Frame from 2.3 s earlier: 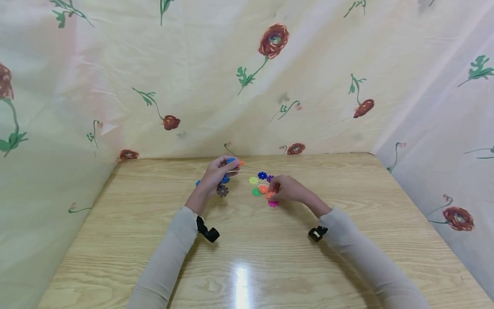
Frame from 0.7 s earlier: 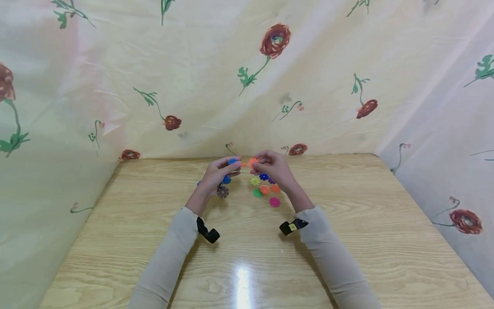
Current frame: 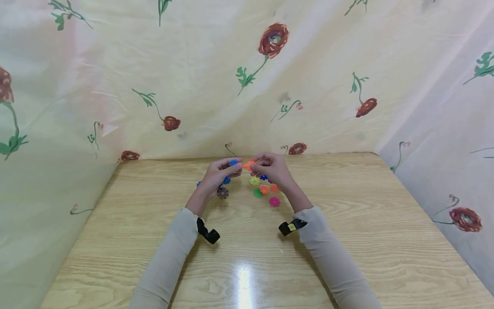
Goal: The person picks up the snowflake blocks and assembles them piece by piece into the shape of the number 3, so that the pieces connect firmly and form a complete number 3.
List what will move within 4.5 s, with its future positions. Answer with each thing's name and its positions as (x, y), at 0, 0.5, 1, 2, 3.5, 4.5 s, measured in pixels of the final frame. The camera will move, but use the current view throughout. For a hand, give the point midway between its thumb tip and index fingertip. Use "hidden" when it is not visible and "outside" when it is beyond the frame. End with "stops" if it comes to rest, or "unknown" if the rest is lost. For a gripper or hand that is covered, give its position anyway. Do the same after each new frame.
orange snowflake block: (250, 166) (250, 165) (249, 163) (249, 161) (243, 160) (242, 160)
right hand: (258, 163) (259, 164) (258, 162) (258, 160) (263, 170) (279, 202)

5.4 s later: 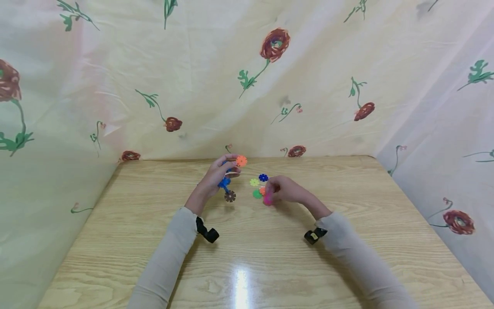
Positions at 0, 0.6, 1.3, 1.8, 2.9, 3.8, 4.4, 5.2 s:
pink snowflake block: (268, 200) (253, 169) (252, 160) stops
right hand: (275, 197) (261, 168) (261, 160) stops

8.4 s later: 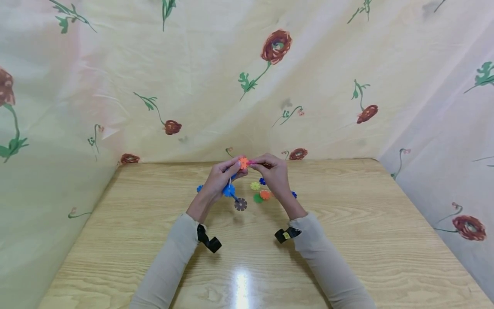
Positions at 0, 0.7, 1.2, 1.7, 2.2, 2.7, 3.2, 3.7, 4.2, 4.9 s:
chain of linked snowflake blocks: (228, 190) (235, 197) (230, 198) (226, 195) (226, 195) (226, 196) stops
orange snowflake block: (244, 162) (243, 168) (238, 167) (231, 163) (231, 163) (234, 165) (235, 165) (235, 171) stops
pink snowflake block: (252, 161) (252, 164) (248, 166) (237, 165) (238, 165) (243, 165) (243, 166) (243, 172) stops
orange snowflake block: (266, 195) (266, 195) (266, 195) (266, 195) (266, 195) (267, 196) (270, 183) (256, 170) (253, 174) (251, 172)
left hand: (250, 159) (255, 165) (252, 166) (245, 163) (246, 163) (248, 165) (249, 166) (249, 170) stops
right hand: (258, 162) (258, 166) (257, 167) (268, 185) (272, 199) (273, 200) (272, 189) (266, 169) (264, 173) (262, 173)

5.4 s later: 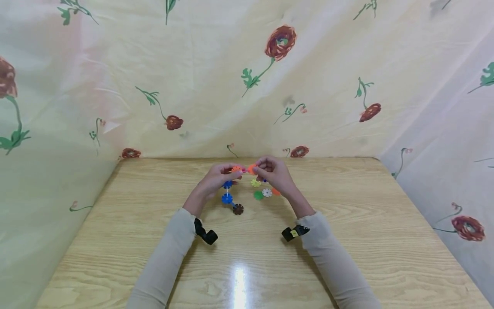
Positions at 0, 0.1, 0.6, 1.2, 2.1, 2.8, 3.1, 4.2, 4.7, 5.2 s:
chain of linked snowflake blocks: (227, 197) (228, 198) (229, 199) (238, 202) (232, 199) (232, 199) (232, 198) (232, 198) (232, 202) (233, 204)
orange snowflake block: (236, 169) (236, 169) (238, 169) (240, 174) (234, 179) (235, 179) (233, 178) (232, 177) (230, 179) (230, 182)
orange snowflake block: (252, 169) (252, 169) (253, 170) (253, 169) (247, 168) (247, 168) (246, 167) (244, 165) (241, 168) (240, 169)
dark blue snowflake block: (292, 194) (292, 194) (292, 194) (292, 194) (292, 194) (291, 192) (290, 193) (254, 166) (251, 168) (250, 170)
right hand: (261, 168) (262, 167) (262, 169) (262, 168) (278, 180) (300, 194) (298, 194) (263, 166) (258, 170) (257, 171)

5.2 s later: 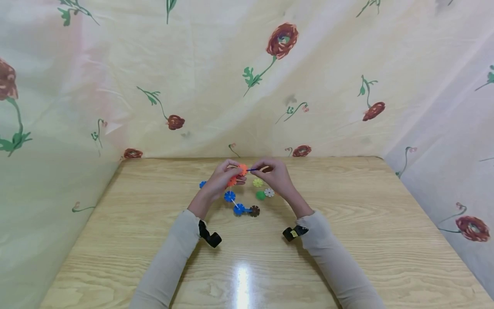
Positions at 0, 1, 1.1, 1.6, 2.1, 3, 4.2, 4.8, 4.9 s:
orange snowflake block: (279, 191) (279, 191) (279, 191) (279, 191) (279, 191) (278, 189) (274, 185) (261, 172) (260, 172)
right hand: (259, 170) (259, 170) (259, 169) (263, 169) (275, 180) (285, 191) (280, 183) (270, 169) (269, 168)

